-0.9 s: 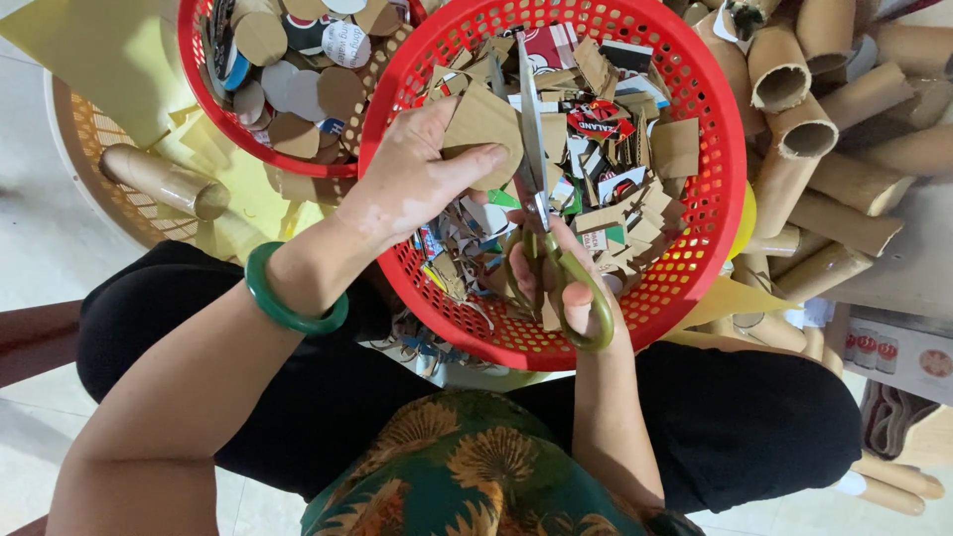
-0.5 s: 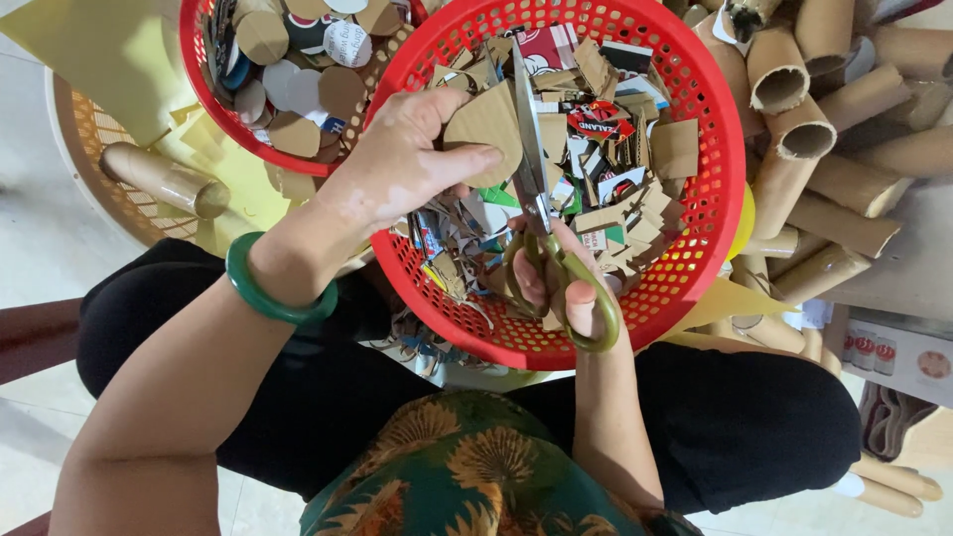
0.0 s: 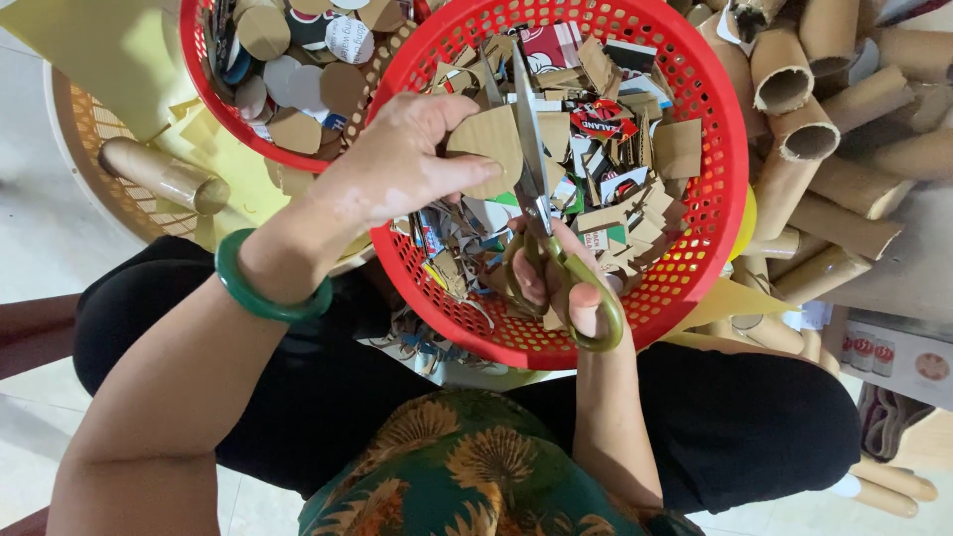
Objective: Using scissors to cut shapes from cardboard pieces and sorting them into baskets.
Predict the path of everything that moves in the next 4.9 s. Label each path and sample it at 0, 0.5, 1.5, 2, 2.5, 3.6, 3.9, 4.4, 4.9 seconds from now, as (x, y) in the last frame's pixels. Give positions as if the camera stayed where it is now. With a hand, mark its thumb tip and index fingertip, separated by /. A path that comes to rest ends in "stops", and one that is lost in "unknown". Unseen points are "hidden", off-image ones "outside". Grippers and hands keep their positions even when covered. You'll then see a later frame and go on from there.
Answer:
olive-handled scissors: (543, 226) (541, 226) (536, 228) (537, 227) (594, 206) (617, 208) (572, 212) (558, 221) (553, 224)
brown cardboard piece: (485, 152) (483, 165) (477, 168) (474, 153) (403, 31) hidden hidden hidden hidden
blue printed cardboard piece: hidden hidden hidden hidden hidden (527, 109) (519, 124) (504, 131) (501, 148)
left hand: (495, 170)/(501, 147) (488, 176)/(492, 150) (478, 168)/(475, 147) (475, 140)/(466, 129) (387, 63)/(386, 47) (529, 116)/(541, 96) (522, 124)/(529, 115) (512, 129)/(526, 117) (507, 161)/(508, 123)
right hand: (600, 298)/(512, 224) (592, 298)/(511, 219) (592, 299)/(506, 220) (575, 290)/(513, 233) (617, 246)/(562, 201) (631, 243)/(588, 194) (601, 285)/(549, 188) (585, 293)/(538, 207) (592, 301)/(536, 201)

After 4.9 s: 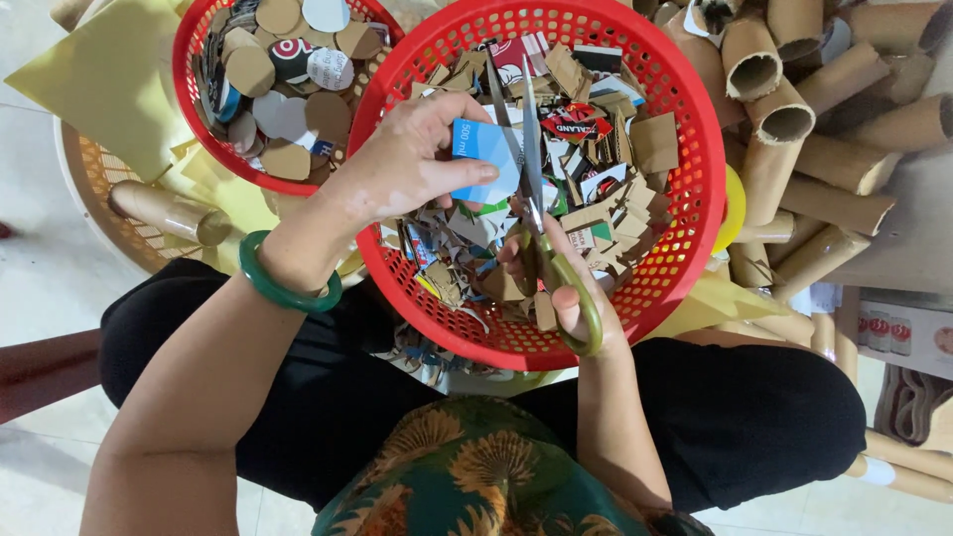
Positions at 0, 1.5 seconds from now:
blue printed cardboard piece: (485, 161) (474, 144)
left hand: (492, 173)/(490, 137) (475, 142)/(471, 115)
right hand: (575, 300)/(525, 209) (581, 285)/(513, 223)

